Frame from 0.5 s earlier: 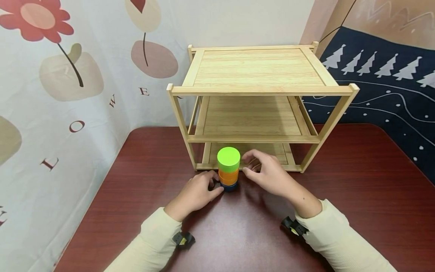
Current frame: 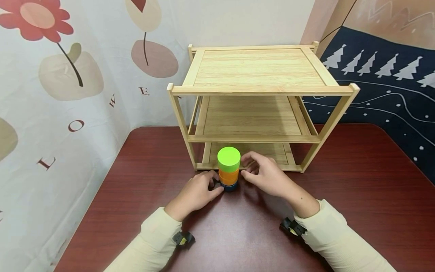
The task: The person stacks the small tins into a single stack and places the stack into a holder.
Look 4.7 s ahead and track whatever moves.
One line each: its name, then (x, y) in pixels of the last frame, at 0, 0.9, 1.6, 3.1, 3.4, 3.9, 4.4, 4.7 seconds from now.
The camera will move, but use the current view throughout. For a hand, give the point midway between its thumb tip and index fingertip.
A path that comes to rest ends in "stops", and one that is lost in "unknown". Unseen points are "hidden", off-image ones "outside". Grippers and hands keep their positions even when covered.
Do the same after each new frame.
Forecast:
left hand: (215, 186) (215, 186) (216, 186) (213, 176) (212, 167) (220, 168) stops
right hand: (235, 168) (234, 172) (232, 181) (221, 183) (222, 183) (222, 182) (224, 183) (225, 186)

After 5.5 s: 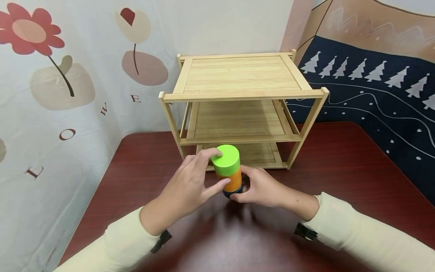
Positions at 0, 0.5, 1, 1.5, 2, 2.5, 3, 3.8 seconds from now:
stack of green, orange and dark blue tins: (228, 172) (228, 167) (229, 156) (229, 138) (227, 120) (231, 98) (242, 72) (245, 46)
left hand: (218, 168) (217, 162) (217, 150) (215, 123) (210, 99) (218, 77) (234, 45) (242, 16)
right hand: (224, 188) (223, 186) (225, 177) (228, 161) (228, 146) (231, 129) (236, 109) (235, 81)

